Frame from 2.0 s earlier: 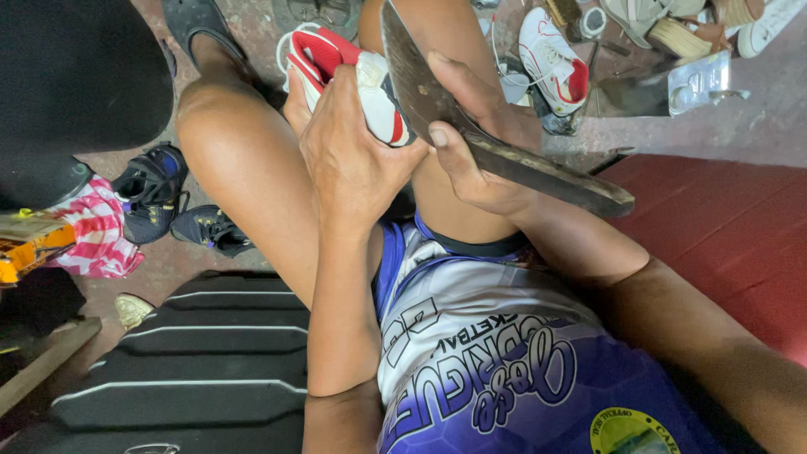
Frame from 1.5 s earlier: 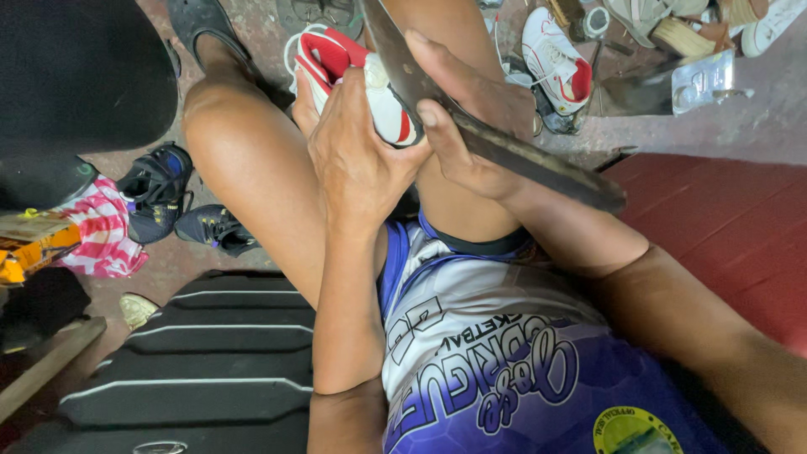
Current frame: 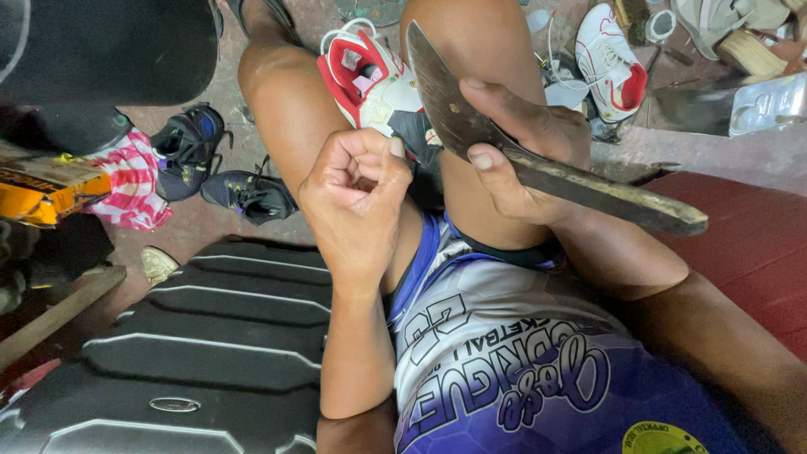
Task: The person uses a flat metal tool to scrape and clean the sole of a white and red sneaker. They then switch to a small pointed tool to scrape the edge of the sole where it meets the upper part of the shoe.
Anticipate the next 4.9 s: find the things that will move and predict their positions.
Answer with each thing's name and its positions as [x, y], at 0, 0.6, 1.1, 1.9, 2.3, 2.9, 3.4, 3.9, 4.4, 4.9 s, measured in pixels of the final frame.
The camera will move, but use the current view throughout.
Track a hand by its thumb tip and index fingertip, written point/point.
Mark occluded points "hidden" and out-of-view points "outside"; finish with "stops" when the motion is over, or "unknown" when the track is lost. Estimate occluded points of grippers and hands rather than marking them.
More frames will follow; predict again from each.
white and red sneaker with black sole: [376, 91] [376, 84] [369, 88] [359, 88] [358, 90] [371, 86] [367, 87] [375, 92] stops
flat curved metal blade tool: [523, 161] [528, 158] [515, 167] [447, 168] [432, 174] [518, 163] [488, 171] [476, 173] [501, 190] [523, 192]
left hand: [399, 143]/[392, 146] [400, 130]/[388, 138] [399, 139]/[392, 142] [399, 143]/[392, 145] [398, 142]/[391, 147] [389, 148]/[381, 148] [399, 150]/[372, 151] [407, 146]/[382, 155] [403, 144]/[381, 152] [397, 144]/[372, 147]
right hand: [472, 145]/[475, 87] [477, 141]/[480, 82] [455, 152]/[461, 94] [396, 146]/[388, 93] [402, 152]/[387, 110] [460, 138]/[467, 82] [432, 146]/[433, 96] [428, 141]/[423, 96] [456, 167]/[459, 124] [483, 161]/[486, 119]

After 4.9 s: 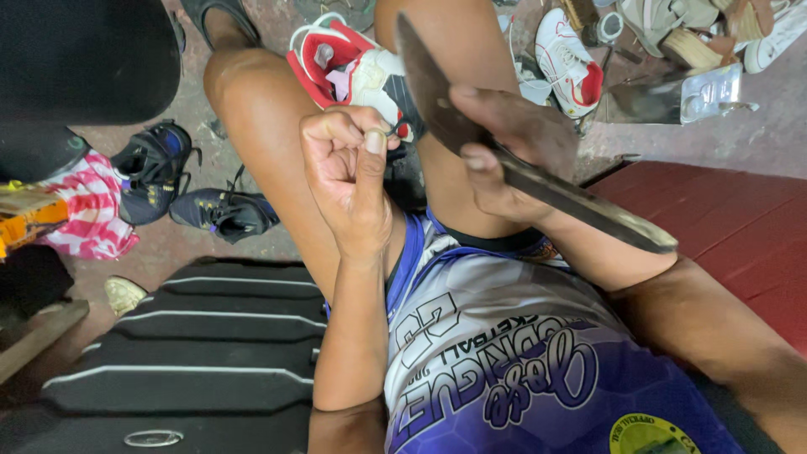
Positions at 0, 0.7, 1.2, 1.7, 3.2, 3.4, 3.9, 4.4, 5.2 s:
flat curved metal blade tool: [512, 166] [479, 155] [487, 177] [493, 161] [488, 164] [477, 159] [489, 187] [475, 162] [474, 170]
left hand: [381, 135]/[356, 140] [385, 135]/[366, 144] [383, 139]/[363, 146] [377, 138]/[354, 145] [372, 139]/[351, 142] [376, 139]/[355, 142] [366, 135]/[346, 137] [365, 137]/[347, 140] [353, 142]/[335, 145]
right hand: [470, 140]/[469, 100] [437, 128]/[431, 86] [446, 154]/[442, 116] [445, 138]/[445, 84] [446, 144]/[448, 95] [434, 133]/[436, 84] [455, 166]/[463, 129] [435, 137]/[438, 95] [430, 144]/[432, 104]

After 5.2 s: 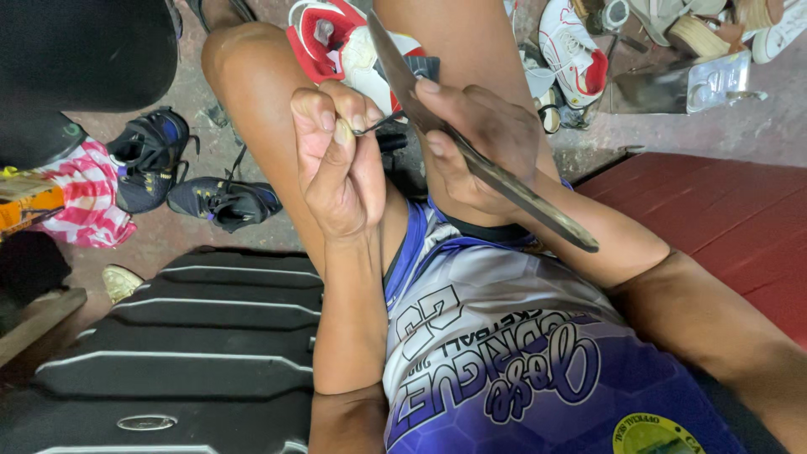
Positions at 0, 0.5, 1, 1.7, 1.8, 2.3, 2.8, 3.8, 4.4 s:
white and red sneaker with black sole: [361, 55] [358, 71] [370, 75] [288, 52] [283, 52] [284, 67] [308, 87] [221, 47] [280, 78]
flat curved metal blade tool: [474, 159] [533, 165] [571, 98] [599, 88] [608, 76] [597, 59] [576, 42] [581, 44] outside
thin black rubber strip: [376, 124] [309, 146] hidden hidden hidden hidden hidden hidden hidden
left hand: [348, 129]/[330, 132] [304, 137]/[293, 122] [437, 124]/[343, 70] [334, 128]/[255, 46] [331, 127]/[254, 47] [326, 129]/[259, 53] [327, 97]/[309, 77] [49, 183]/[117, 79] [148, 190]/[188, 116]
right hand: [429, 132]/[431, 89] [486, 155]/[501, 91] [534, 85]/[529, 26] [557, 74]/[543, 21] [572, 61]/[555, 4] [551, 47]/[531, 6] [525, 30]/[503, 7] [557, 33]/[531, 98] outside

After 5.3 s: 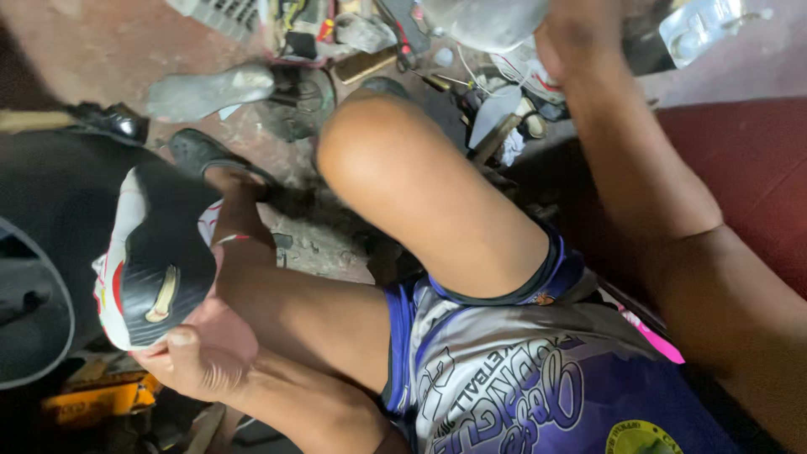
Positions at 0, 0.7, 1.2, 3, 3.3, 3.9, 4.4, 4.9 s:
white and red sneaker with black sole: [158, 259] [174, 149] [177, 159] [178, 213] [214, 266] [226, 260] [232, 245] [270, 224]
flat curved metal blade tool: hidden [463, 36] outside hidden hidden hidden hidden hidden
small pointed tool with wooden handle: hidden hidden hidden hidden [313, 50] [347, 171] [399, 161] [417, 207]
left hand: [177, 339]/[118, 274] [167, 230]/[129, 175] [151, 225]/[121, 172] [75, 375]/[71, 274] [90, 424]/[78, 340] [218, 369]/[212, 289] [310, 265]/[233, 224] [339, 261]/[265, 221]

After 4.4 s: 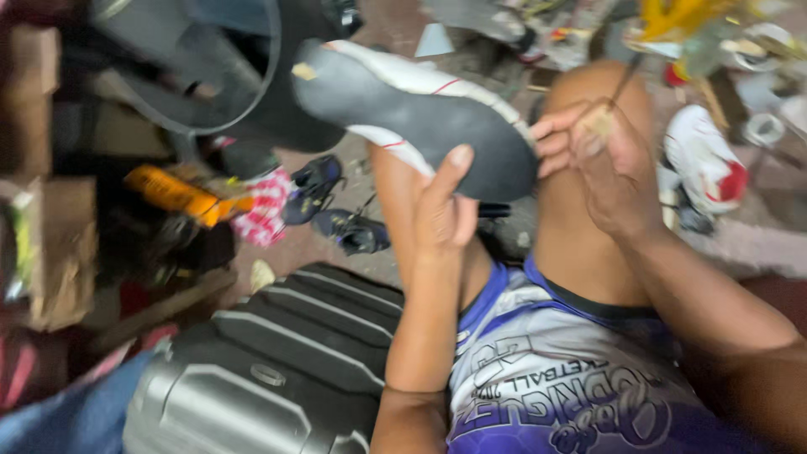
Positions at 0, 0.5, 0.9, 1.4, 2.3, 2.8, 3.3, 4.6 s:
white and red sneaker with black sole: [414, 120] [436, 128] [437, 138] [439, 129] [425, 129] [422, 129] [423, 127] [450, 122]
small pointed tool with wooden handle: [605, 113] [570, 174] [542, 182] [522, 172] [526, 169] [527, 170] [528, 170] [528, 163]
left hand: [468, 164]/[413, 111] [478, 183]/[422, 130] [478, 190]/[421, 141] [483, 181]/[413, 130] [478, 180]/[465, 150] [471, 179]/[456, 147] [471, 176]/[456, 147] [507, 166]/[416, 115]
right hand: [586, 139]/[579, 152] [568, 192]/[562, 151] [558, 195]/[538, 161] [547, 203]/[533, 172] [557, 207]/[539, 170] [555, 213]/[540, 175] [559, 215]/[543, 173] [548, 203]/[540, 167]

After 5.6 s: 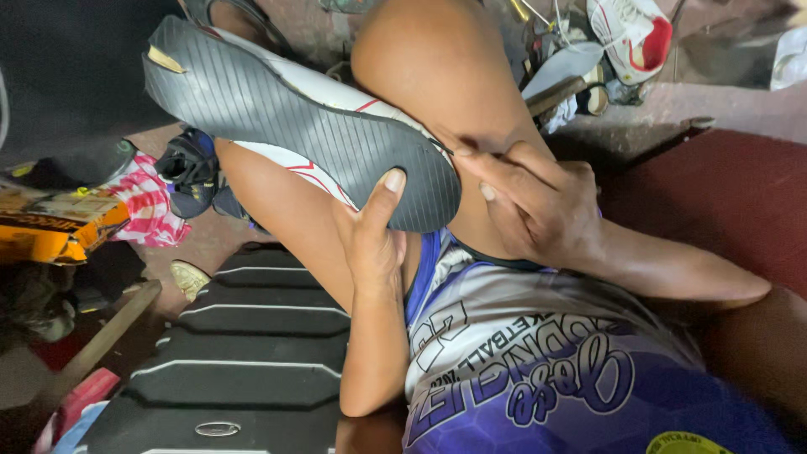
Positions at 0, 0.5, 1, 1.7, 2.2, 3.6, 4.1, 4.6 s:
white and red sneaker with black sole: [300, 124] [296, 124] [294, 126] [301, 135] [299, 140] [291, 138] stops
small pointed tool with wooden handle: [446, 150] [442, 157] [438, 153] [428, 148] [417, 147] [398, 140] [485, 148] [478, 169]
right hand: [489, 182]/[464, 154] [487, 192]/[460, 160] [485, 192]/[452, 159] [475, 181]/[440, 152] [467, 185]/[431, 153] [454, 179]/[413, 147] [463, 158]/[425, 137] [484, 179]/[443, 151]

